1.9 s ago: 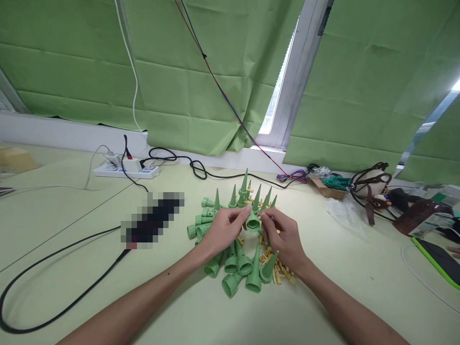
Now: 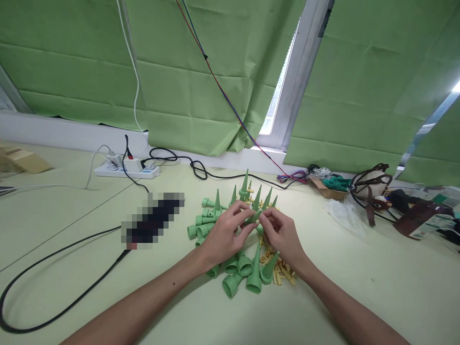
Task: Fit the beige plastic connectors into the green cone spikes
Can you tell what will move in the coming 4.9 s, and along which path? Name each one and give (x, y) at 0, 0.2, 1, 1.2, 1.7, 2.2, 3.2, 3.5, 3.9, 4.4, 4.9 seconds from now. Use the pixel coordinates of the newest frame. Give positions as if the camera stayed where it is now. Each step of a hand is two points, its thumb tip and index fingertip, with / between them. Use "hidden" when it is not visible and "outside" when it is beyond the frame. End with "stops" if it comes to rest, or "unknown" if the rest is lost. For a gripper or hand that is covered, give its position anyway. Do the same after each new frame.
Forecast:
left hand: (255, 223)/(258, 221) (254, 220)/(256, 217) (251, 210)/(247, 224) (252, 209)/(247, 230) (256, 213)/(247, 230) (260, 219)/(251, 224) (252, 225)/(257, 216) (252, 217)/(252, 219) (253, 211)/(244, 231) (256, 215)/(245, 231) (258, 220)/(251, 227)
right hand: (259, 215)/(261, 225) (261, 212)/(263, 227) (272, 209)/(269, 222) (268, 211)/(266, 224) (266, 213)/(264, 224) (266, 212)/(268, 227) (266, 213)/(272, 232) (268, 211)/(271, 228) (264, 215)/(263, 227) (263, 216)/(266, 229) (260, 216)/(268, 231)

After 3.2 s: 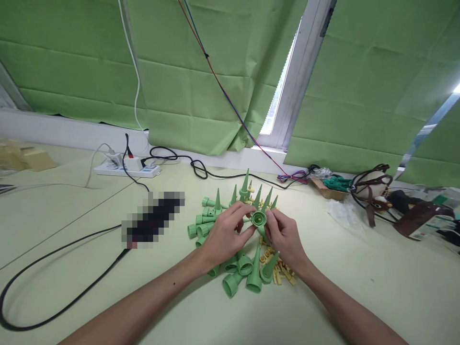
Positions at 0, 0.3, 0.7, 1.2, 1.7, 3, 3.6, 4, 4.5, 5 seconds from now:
left hand: (252, 225)/(258, 216) (253, 216)/(252, 219) (254, 211)/(244, 230) (257, 214)/(246, 230) (259, 219)/(252, 227) (257, 213)/(253, 229) (258, 214)/(256, 212) (259, 220)/(258, 209) (258, 227)/(260, 212) (255, 224)/(259, 211)
right hand: (267, 212)/(273, 231) (269, 211)/(272, 228) (265, 215)/(263, 226) (264, 215)/(266, 229) (261, 215)/(269, 231) (267, 214)/(265, 227) (263, 216)/(260, 223) (263, 216)/(261, 225) (264, 215)/(269, 231) (265, 214)/(269, 230)

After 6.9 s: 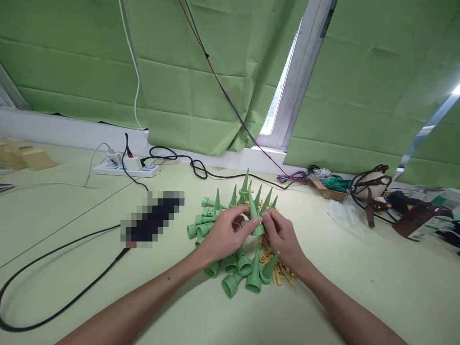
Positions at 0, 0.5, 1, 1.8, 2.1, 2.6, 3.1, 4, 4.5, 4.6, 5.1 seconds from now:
left hand: (259, 220)/(252, 225) (261, 223)/(257, 220) (259, 225)/(258, 219) (253, 218)/(251, 213) (253, 210)/(250, 232) (259, 215)/(248, 228) (260, 220)/(250, 224) (251, 227)/(262, 223) (245, 225)/(259, 217) (247, 221)/(255, 212) (257, 216)/(248, 230)

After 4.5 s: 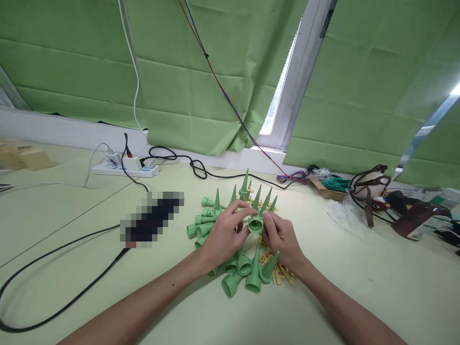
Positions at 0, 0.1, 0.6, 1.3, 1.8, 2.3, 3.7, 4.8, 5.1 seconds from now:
left hand: (245, 225)/(259, 217) (246, 221)/(255, 212) (257, 216)/(248, 230) (260, 221)/(247, 229) (259, 231)/(262, 230) (256, 222)/(256, 210) (258, 230)/(261, 229) (254, 212)/(245, 232) (258, 219)/(247, 233)

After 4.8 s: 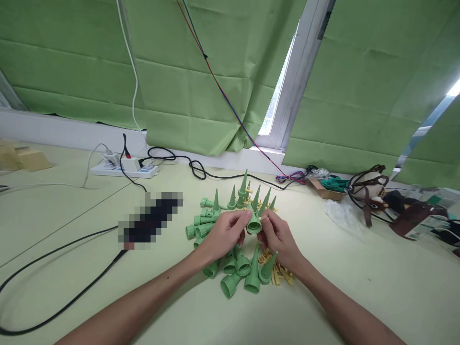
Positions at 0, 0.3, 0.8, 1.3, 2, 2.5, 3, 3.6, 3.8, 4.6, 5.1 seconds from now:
green cone spike: (254, 223) (255, 221) (255, 220) (259, 222) (259, 225) (258, 224) (257, 221) (260, 232) (257, 229) (251, 223) (253, 221)
left hand: (253, 212)/(244, 232) (257, 219)/(246, 233) (256, 227)/(252, 232) (253, 225)/(262, 218) (259, 220)/(248, 234) (259, 224)/(249, 232) (260, 230)/(255, 232) (250, 232)/(263, 226) (246, 229)/(259, 221) (256, 216)/(246, 230) (258, 219)/(246, 230)

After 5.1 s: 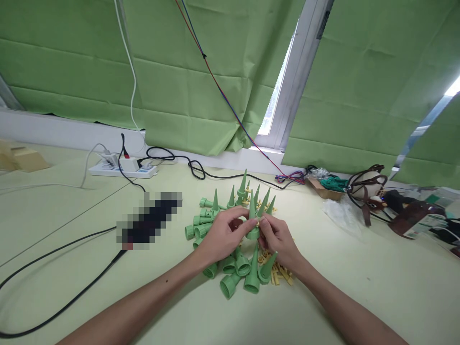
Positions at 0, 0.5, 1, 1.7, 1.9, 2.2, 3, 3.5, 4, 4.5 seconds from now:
green cone spike: (252, 221) (254, 222) (255, 223) (260, 215) (256, 223) (256, 222) (258, 222) (259, 221) (259, 220) (256, 223)
left hand: (257, 219)/(245, 230) (258, 228)/(253, 231) (257, 229)/(259, 233) (252, 212)/(248, 232) (255, 214)/(245, 236) (256, 217)/(247, 232) (261, 230)/(257, 224) (258, 228)/(258, 223) (251, 218)/(247, 231) (253, 212)/(243, 231)
right hand: (261, 218)/(266, 238) (261, 215)/(268, 239) (262, 214)/(267, 237) (268, 210)/(270, 229) (264, 215)/(269, 232) (265, 216)/(270, 233) (265, 213)/(271, 238) (265, 213)/(270, 238) (267, 212)/(268, 230) (264, 215)/(264, 233)

